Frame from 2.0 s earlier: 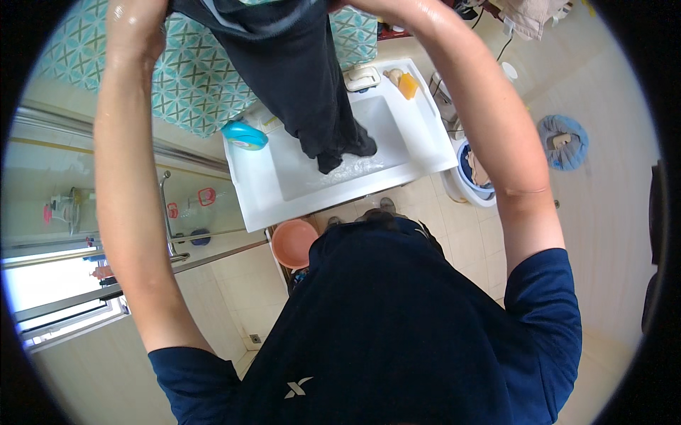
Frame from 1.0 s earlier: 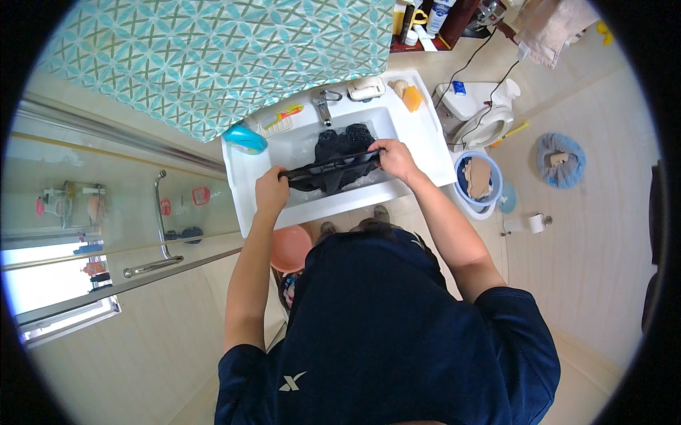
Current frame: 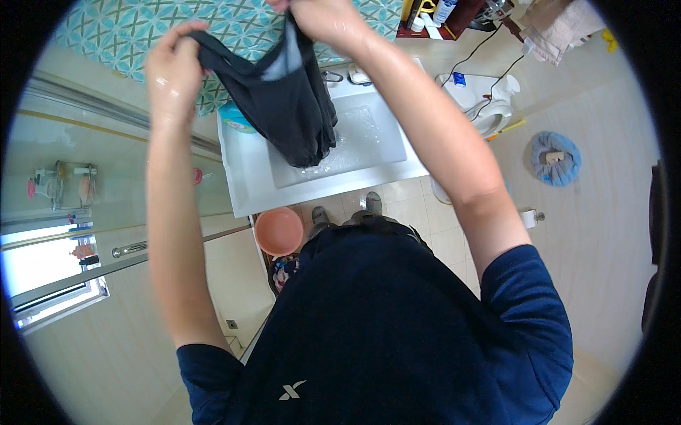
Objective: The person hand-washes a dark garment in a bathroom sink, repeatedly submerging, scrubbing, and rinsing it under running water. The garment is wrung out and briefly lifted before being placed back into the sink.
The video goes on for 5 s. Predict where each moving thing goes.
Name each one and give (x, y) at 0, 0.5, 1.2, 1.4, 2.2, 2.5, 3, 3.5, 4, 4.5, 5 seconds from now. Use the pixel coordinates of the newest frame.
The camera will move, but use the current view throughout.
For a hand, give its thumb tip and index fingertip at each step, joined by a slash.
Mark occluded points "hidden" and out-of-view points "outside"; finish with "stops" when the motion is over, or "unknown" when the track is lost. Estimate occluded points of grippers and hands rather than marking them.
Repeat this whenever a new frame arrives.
dark garment: (282, 93) (323, 147) (314, 141) (342, 149) (320, 151) (325, 150) (319, 147) (328, 143) (328, 148) (340, 146) (344, 148)
left hand: (192, 44)/(207, 28) (319, 166)/(323, 159) (312, 174)/(338, 169) (305, 155)/(318, 132) (313, 146)/(314, 158) (321, 167)/(316, 174) (316, 151)/(336, 136) (344, 142)/(345, 148) (327, 155)/(328, 170) (305, 155)/(316, 133) (333, 150)/(334, 149)
right hand: (292, 5)/(277, 6) (369, 170)/(360, 167) (347, 132)/(334, 120) (366, 136)/(346, 123) (358, 143)/(347, 134) (360, 134)/(352, 126) (356, 154)/(349, 148) (358, 126)/(358, 113) (355, 145)/(344, 133) (361, 127)/(342, 124) (374, 139)/(369, 131)

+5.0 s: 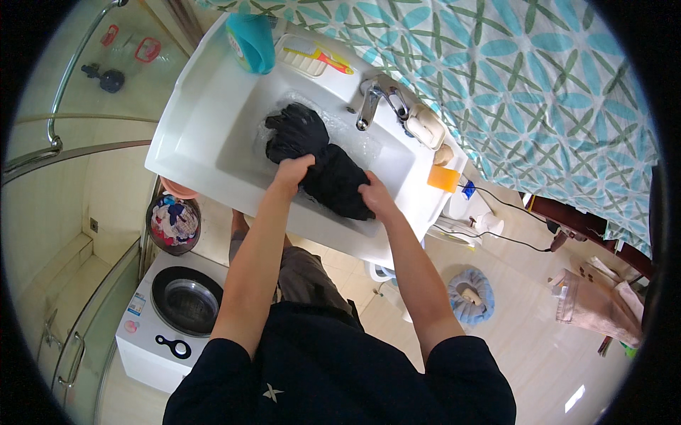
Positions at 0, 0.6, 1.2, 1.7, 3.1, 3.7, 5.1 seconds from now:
dark garment: (322, 165) (311, 151) (307, 145) (317, 151) (313, 148) (299, 158) (315, 141)
left hand: (311, 158)/(311, 154) (288, 148)/(280, 157) (289, 149)/(280, 158) (296, 131)/(276, 134) (286, 139)/(259, 129) (280, 110)/(312, 117) (320, 146)/(313, 119)
right hand: (361, 187)/(361, 170) (324, 159)/(334, 141) (322, 167)/(334, 138) (332, 158)/(342, 140) (322, 162)/(336, 135) (300, 196)/(299, 161) (321, 170)/(337, 138)

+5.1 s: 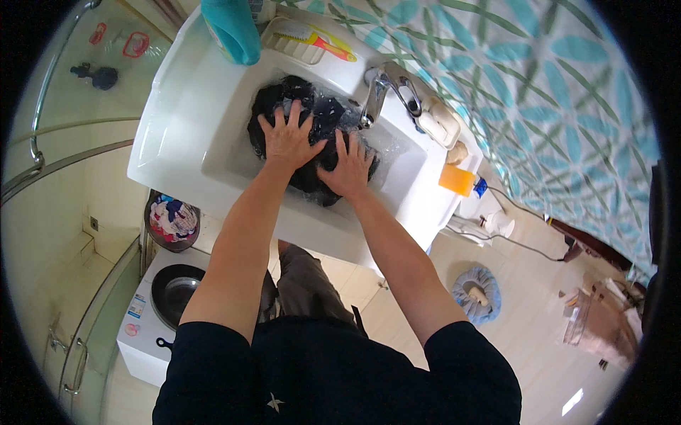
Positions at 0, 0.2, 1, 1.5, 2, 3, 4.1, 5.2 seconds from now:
dark garment: (315, 136) (316, 136) (321, 148) (318, 146) (325, 151) (319, 128) (318, 145) (319, 138)
left hand: (320, 142)/(312, 112) (322, 126)/(314, 99) (283, 123)/(289, 97) (314, 127)/(315, 115) (311, 131)/(298, 124) (325, 117)/(316, 105) (269, 158)/(285, 155) (327, 114)/(309, 88)
right hand: (322, 167)/(339, 132) (336, 142)/(350, 126) (359, 175)/(389, 156) (327, 143)/(350, 126) (368, 158)/(371, 148) (339, 129)/(359, 128) (348, 197)/(351, 177) (364, 133)/(365, 130)

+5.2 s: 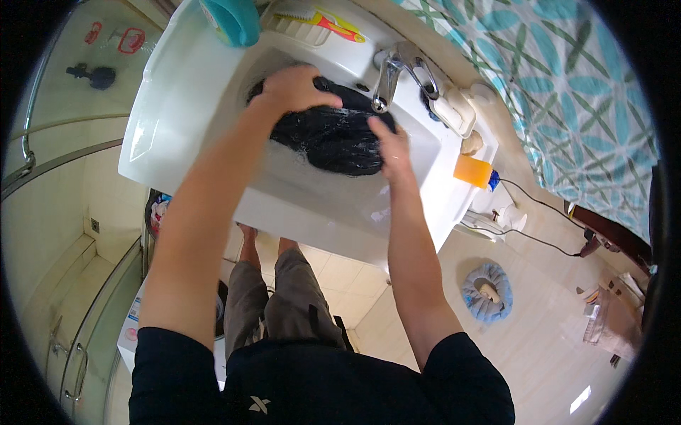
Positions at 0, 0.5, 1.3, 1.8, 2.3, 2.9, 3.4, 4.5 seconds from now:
dark garment: (325, 127) (323, 125) (321, 124) (320, 152) (323, 129) (335, 120) (329, 135) (338, 146)
left hand: (334, 101)/(313, 75) (321, 136)/(319, 101) (332, 91)/(316, 96) (300, 154)/(295, 114) (339, 129)/(331, 98) (271, 62)/(281, 58) (341, 138)/(336, 106) (324, 122)/(316, 91)
right hand: (374, 122)/(374, 119) (344, 165)/(364, 128) (348, 121)/(352, 120) (355, 175)/(378, 142) (335, 138)/(356, 118) (406, 171)/(407, 144) (343, 171)/(358, 127) (365, 201)/(370, 195)

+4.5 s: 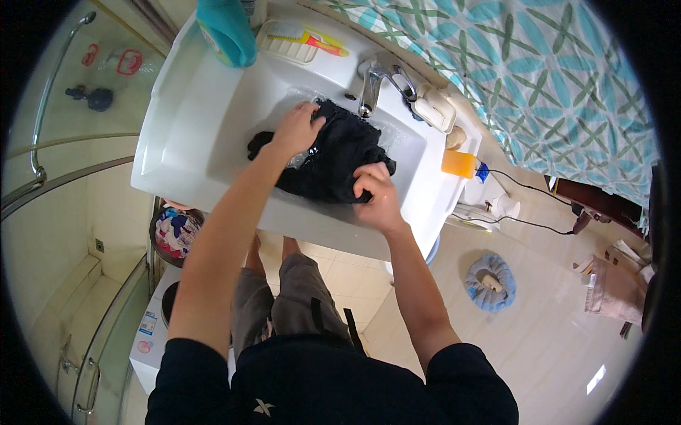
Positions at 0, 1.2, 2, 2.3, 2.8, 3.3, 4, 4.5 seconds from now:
dark garment: (332, 152) (322, 142) (333, 139) (327, 145) (318, 132) (324, 137) (317, 136) (315, 146)
left hand: (318, 131)/(308, 104) (318, 150)/(318, 130) (274, 127)/(267, 113) (301, 160)/(298, 126) (319, 150)/(310, 132) (306, 115)/(295, 104) (290, 108)/(286, 84) (315, 140)/(314, 124)
right hand: (361, 199)/(364, 193) (328, 173)/(341, 138) (386, 172)/(392, 165) (355, 172)/(369, 151) (331, 151)/(343, 129) (390, 145)/(383, 140) (374, 140)/(397, 127) (323, 149)/(337, 129)

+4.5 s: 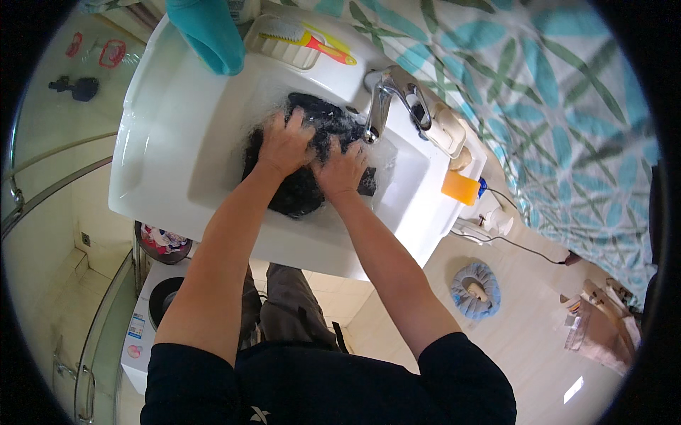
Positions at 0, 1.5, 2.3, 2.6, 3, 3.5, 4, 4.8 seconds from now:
dark garment: (309, 154) (317, 149) (345, 174) (384, 178) (304, 183) (284, 150) (298, 147) (323, 178)
left hand: (308, 148)/(309, 131) (329, 127)/(318, 112) (269, 152)/(290, 149) (262, 152)/(300, 149) (250, 136)/(263, 135) (261, 156)/(234, 140) (281, 155)/(278, 167) (321, 179)/(306, 150)
right hand: (317, 157)/(333, 137) (329, 139)/(346, 128) (415, 208)/(403, 184) (535, 302)/(540, 252) (368, 203)/(389, 187) (297, 180)/(318, 144) (327, 164)/(346, 145) (356, 193)/(358, 184)

